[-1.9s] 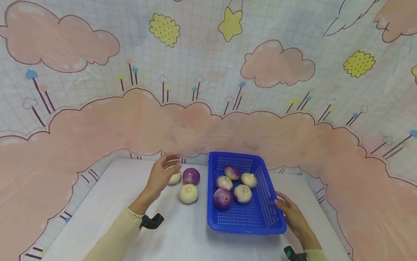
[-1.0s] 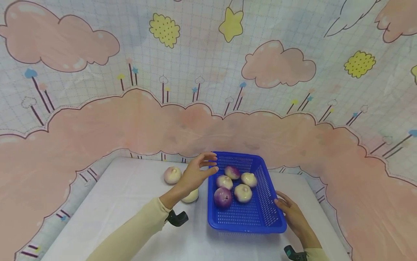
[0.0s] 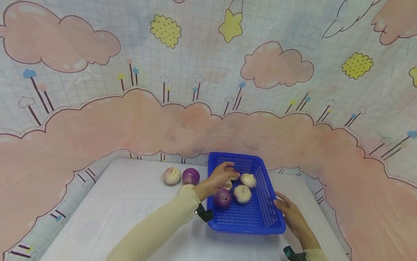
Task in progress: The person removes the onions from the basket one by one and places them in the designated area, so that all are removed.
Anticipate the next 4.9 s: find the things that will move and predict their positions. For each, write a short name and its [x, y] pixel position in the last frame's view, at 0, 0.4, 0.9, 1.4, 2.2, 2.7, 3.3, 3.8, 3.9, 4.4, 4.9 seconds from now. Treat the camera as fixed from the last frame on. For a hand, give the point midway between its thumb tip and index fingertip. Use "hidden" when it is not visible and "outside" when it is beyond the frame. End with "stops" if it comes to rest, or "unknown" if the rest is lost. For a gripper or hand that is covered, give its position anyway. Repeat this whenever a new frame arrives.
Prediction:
white peeled onion: [242, 194] [242, 194] [242, 194] [242, 194] [244, 194] [244, 196] [246, 190] [243, 182] [241, 180] [236, 172] [228, 171]
left hand: [233, 170] [237, 175] [239, 178] [241, 180] [242, 189] [242, 191] [241, 184] [239, 176] [237, 174] [231, 166] [222, 165]

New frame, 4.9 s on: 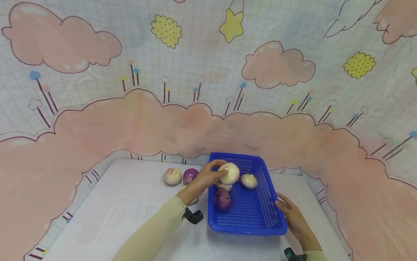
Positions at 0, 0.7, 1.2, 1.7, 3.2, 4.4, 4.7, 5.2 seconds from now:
white peeled onion: [229, 173] [210, 175] [195, 177] [184, 181] [170, 190] stops
left hand: [223, 167] [204, 170] [188, 172] [177, 175] [165, 185] [157, 179] [161, 177] [181, 173]

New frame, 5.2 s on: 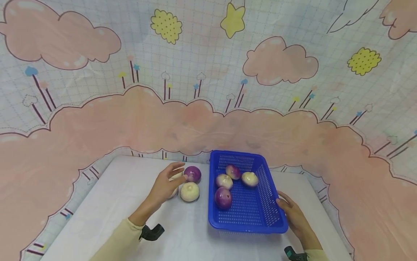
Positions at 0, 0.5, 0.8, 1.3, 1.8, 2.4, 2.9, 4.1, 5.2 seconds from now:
white onion with purple tinge: [224, 182] [224, 182] [224, 182] [224, 182] [224, 182] [224, 182] [228, 183] [236, 188] [235, 175]
left hand: [181, 170] [205, 164] [214, 161] [228, 160] [233, 166] [229, 171] [229, 176] [232, 183] [231, 170]

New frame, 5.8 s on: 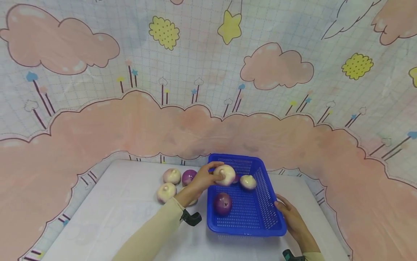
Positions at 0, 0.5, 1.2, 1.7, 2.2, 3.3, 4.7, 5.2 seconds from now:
white onion with purple tinge: [225, 175] [213, 171] [195, 168] [180, 169] [166, 169] [155, 173] stops
left hand: [220, 170] [208, 166] [189, 164] [174, 164] [159, 163] [148, 168] [143, 168] [153, 164]

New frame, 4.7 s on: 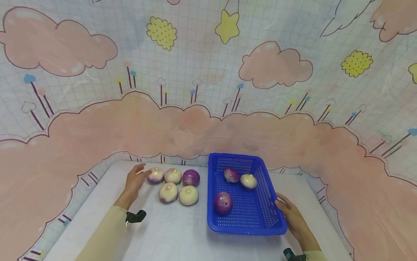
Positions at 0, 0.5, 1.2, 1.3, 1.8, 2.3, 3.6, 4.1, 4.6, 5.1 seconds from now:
left hand: [143, 168] [153, 164] [178, 159] [183, 159] [205, 158] [225, 160] [228, 164] [228, 168] [229, 172] [227, 177]

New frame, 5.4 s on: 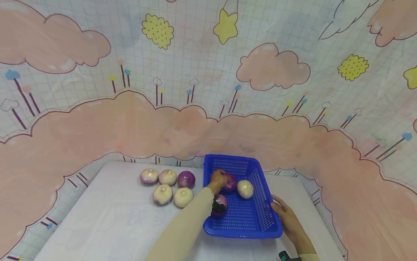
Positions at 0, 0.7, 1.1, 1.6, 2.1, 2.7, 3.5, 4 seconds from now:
purple onion: [229, 183] [232, 172] [232, 171] [231, 171] [228, 174] [212, 173] [178, 175] [162, 179]
left hand: [223, 177] [226, 166] [225, 164] [224, 165] [218, 166] [202, 166] [169, 170] [153, 174]

